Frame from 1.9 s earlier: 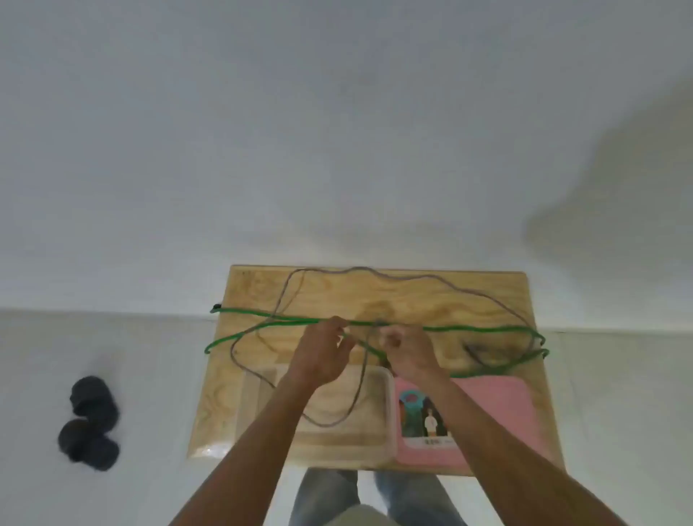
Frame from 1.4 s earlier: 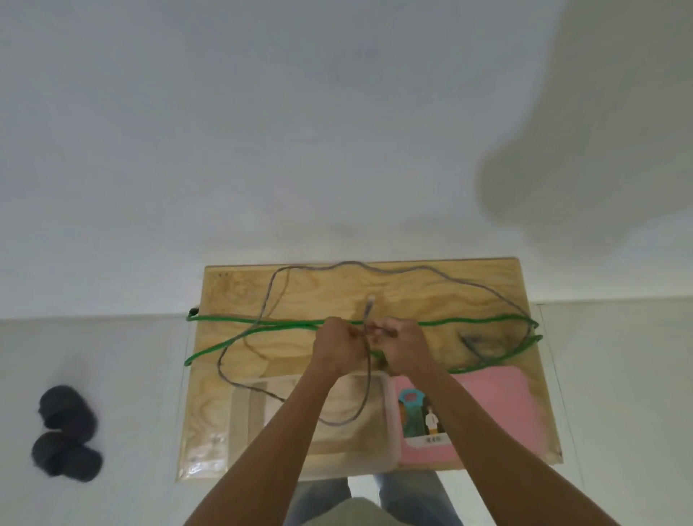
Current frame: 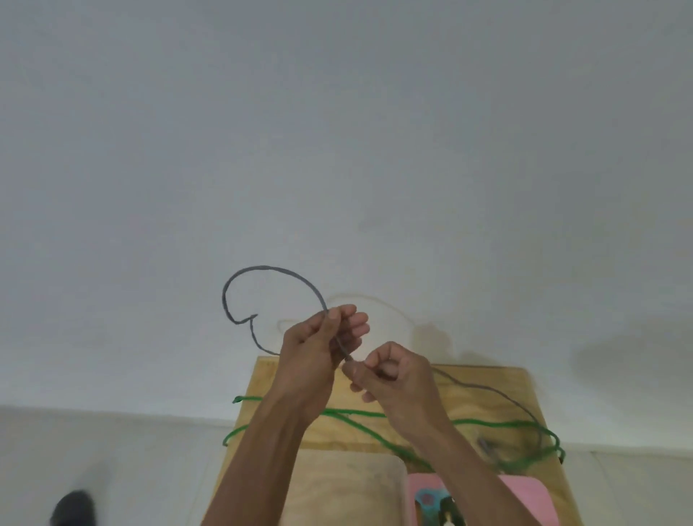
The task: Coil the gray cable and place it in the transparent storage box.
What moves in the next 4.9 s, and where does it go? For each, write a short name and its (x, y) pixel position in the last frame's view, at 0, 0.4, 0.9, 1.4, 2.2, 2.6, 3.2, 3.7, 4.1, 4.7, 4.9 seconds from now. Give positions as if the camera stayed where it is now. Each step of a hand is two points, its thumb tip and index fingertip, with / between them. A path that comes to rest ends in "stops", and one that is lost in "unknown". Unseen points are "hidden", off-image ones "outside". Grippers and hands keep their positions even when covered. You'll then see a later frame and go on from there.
gray cable: (265, 271) (252, 258) (281, 310) (310, 304) (337, 265) (333, 287) (316, 279) (334, 285) (316, 303) (294, 270) (302, 271)
left hand: (336, 314)/(357, 313) (284, 308)/(315, 324) (269, 290)/(310, 301) (303, 255)/(331, 253) (311, 249)/(346, 294) (334, 270)/(347, 297) (320, 266)/(334, 302) (331, 256)/(357, 286) (315, 277)/(332, 320) (278, 235)/(307, 250) (319, 269)/(328, 292)
right hand: (347, 367)/(366, 372) (292, 285)/(281, 242) (268, 289)/(267, 290) (294, 325)/(301, 328) (325, 257)/(329, 257) (321, 247)/(322, 259) (316, 310)/(322, 318) (312, 298)/(322, 323) (324, 303)/(320, 306) (304, 341)/(293, 329) (316, 344)/(314, 337)

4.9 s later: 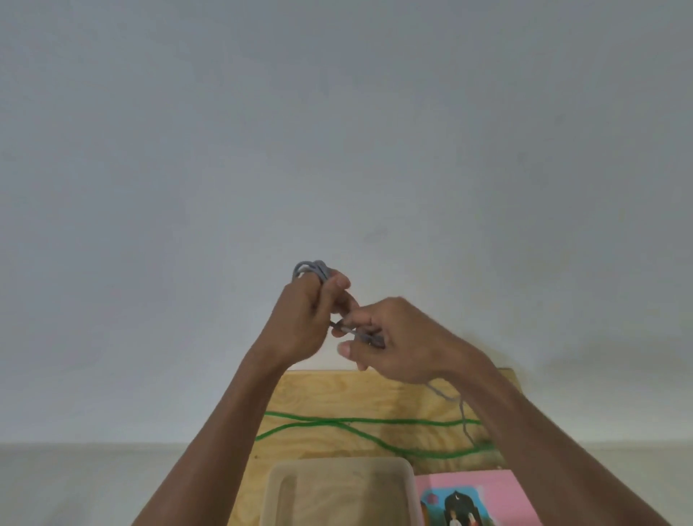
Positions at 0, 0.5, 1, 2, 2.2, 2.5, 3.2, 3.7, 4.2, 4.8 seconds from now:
gray cable: (318, 278) (354, 334) (314, 229) (360, 259) (361, 248) (368, 278) (358, 298) (365, 280) (357, 304) (350, 310)
green cable: (376, 440) (376, 440) (376, 440) (376, 440) (376, 440) (376, 440) (372, 420) (382, 455) stops
left hand: (340, 274)/(348, 295) (359, 285)/(384, 344) (283, 180)/(323, 183) (352, 224)/(403, 232) (358, 219)/(379, 221) (386, 278)/(383, 314) (374, 275)/(381, 297) (389, 250)/(391, 273) (383, 287)/(378, 312) (364, 283)/(367, 318)
right hand: (342, 344)/(337, 338) (352, 289)/(368, 274) (370, 286)/(353, 314) (392, 298)/(377, 308) (385, 317)/(365, 304) (398, 312)/(387, 316) (394, 340)/(391, 336) (405, 322)/(401, 319) (386, 275)/(371, 271) (377, 303)/(380, 312)

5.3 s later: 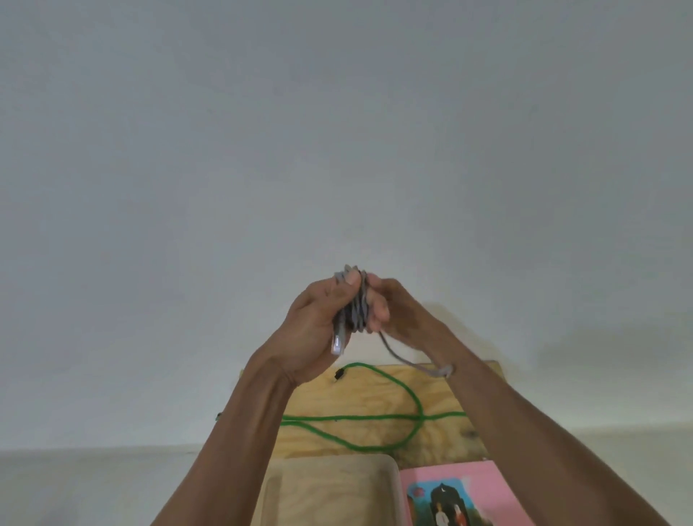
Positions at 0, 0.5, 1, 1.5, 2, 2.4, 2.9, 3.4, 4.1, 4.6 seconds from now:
gray cable: (353, 304) (317, 265) (324, 295) (337, 294) (327, 287) (334, 292) (338, 282) (332, 289) (352, 317) (338, 308)
left hand: (356, 271)/(383, 291) (337, 271)/(345, 298) (337, 295)/(333, 327) (356, 274)/(364, 326) (353, 261)/(331, 305) (327, 257)/(328, 271) (326, 246)/(332, 273) (319, 249)/(319, 252) (352, 278)/(334, 311) (325, 262)/(326, 307)
right hand: (347, 289)/(339, 310) (342, 337)/(328, 328) (353, 304)/(345, 300) (343, 276)/(335, 291) (356, 258)/(337, 282) (355, 258)/(337, 275) (350, 259)/(340, 258) (348, 303)/(326, 256) (343, 241)/(352, 242) (333, 309)/(321, 301)

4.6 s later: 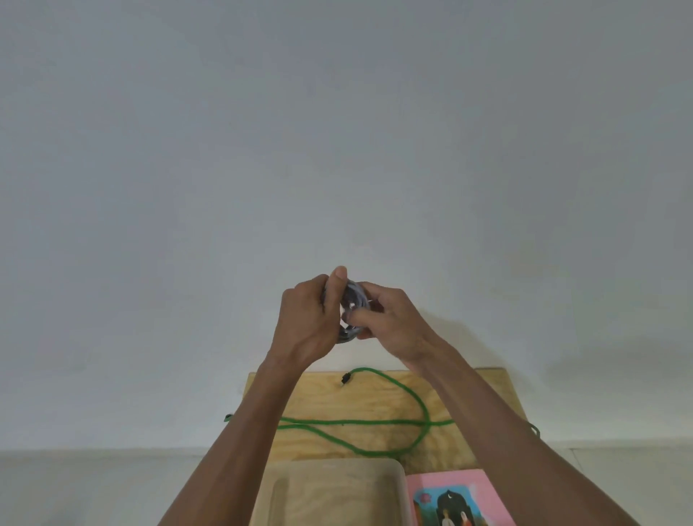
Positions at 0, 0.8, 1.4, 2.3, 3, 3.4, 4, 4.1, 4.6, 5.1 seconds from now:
gray cable: (350, 310) (336, 307) (335, 307) (337, 312) (342, 320) (347, 322) (366, 356) (364, 369) (348, 431) (320, 474)
left hand: (338, 266)/(338, 310) (324, 267)/(326, 296) (324, 274)/(320, 299) (328, 284)/(324, 312) (333, 294)/(331, 326) (336, 296)/(339, 330) (367, 333)/(363, 362) (369, 346)/(366, 374) (343, 400)/(351, 426) (294, 459)/(314, 472)
right hand: (345, 312)/(333, 303) (341, 310)/(342, 285) (342, 306)/(344, 293) (344, 306)/(347, 290) (348, 314)/(353, 297) (356, 309)/(364, 314) (378, 344)/(382, 344) (376, 365)/(376, 358) (356, 428)/(363, 426) (325, 466)/(323, 464)

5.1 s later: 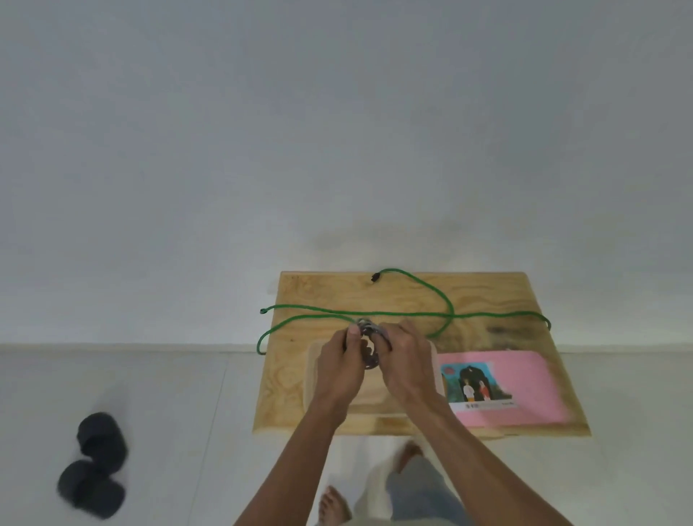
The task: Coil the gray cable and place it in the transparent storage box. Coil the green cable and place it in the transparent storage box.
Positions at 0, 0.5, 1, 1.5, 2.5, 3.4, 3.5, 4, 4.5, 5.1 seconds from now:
gray cable: (368, 343) (363, 359) (341, 370) (330, 366) stops
green cable: (435, 334) (435, 334) (435, 334) (435, 334) (435, 334) (400, 333) (399, 313) (386, 230) (381, 47) (492, 108)
left hand: (351, 326)/(368, 337) (319, 339)/(316, 333) (330, 366)/(316, 345) (325, 366)/(314, 347) (341, 305)/(335, 293) (374, 276)/(373, 281) (372, 271)/(372, 278) (349, 214)/(353, 230) (327, 78)/(340, 102) (365, 134)/(375, 141)
right hand: (379, 333)/(375, 332) (372, 356)/(370, 356) (350, 362)/(350, 359) (346, 358)/(341, 354) (408, 313)/(403, 310) (441, 283)/(435, 279) (435, 261)/(431, 257) (412, 161)/(408, 158) (320, 225)/(322, 197) (452, 182)/(447, 199)

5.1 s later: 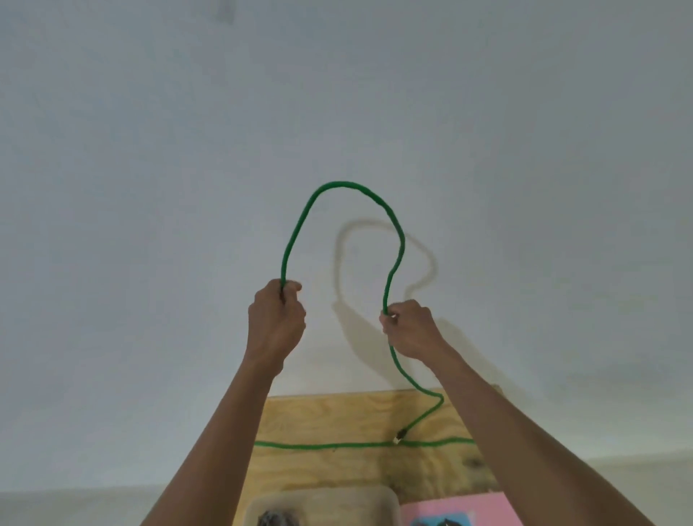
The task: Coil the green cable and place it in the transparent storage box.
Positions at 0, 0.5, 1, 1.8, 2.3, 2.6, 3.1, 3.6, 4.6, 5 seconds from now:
green cable: (398, 255) (373, 266) (369, 356) (302, 274) (316, 311) (322, 300) (326, 296) (304, 288) (284, 261) (325, 340)
left hand: (286, 281)/(300, 283) (308, 305)/(319, 296) (317, 293)/(340, 301) (303, 249)/(322, 251) (303, 276)/(323, 282) (314, 270)/(341, 323) (333, 254)/(349, 277) (318, 277)/(329, 303) (309, 256)/(319, 273) (315, 287)/(348, 348)
right hand: (384, 313)/(383, 328) (363, 304)/(376, 306) (324, 279)/(313, 263) (300, 319)/(298, 333) (328, 314)/(317, 305) (322, 292)/(329, 277) (324, 314)/(324, 328) (328, 311)/(314, 301) (314, 336)/(305, 327) (321, 307)/(320, 289)

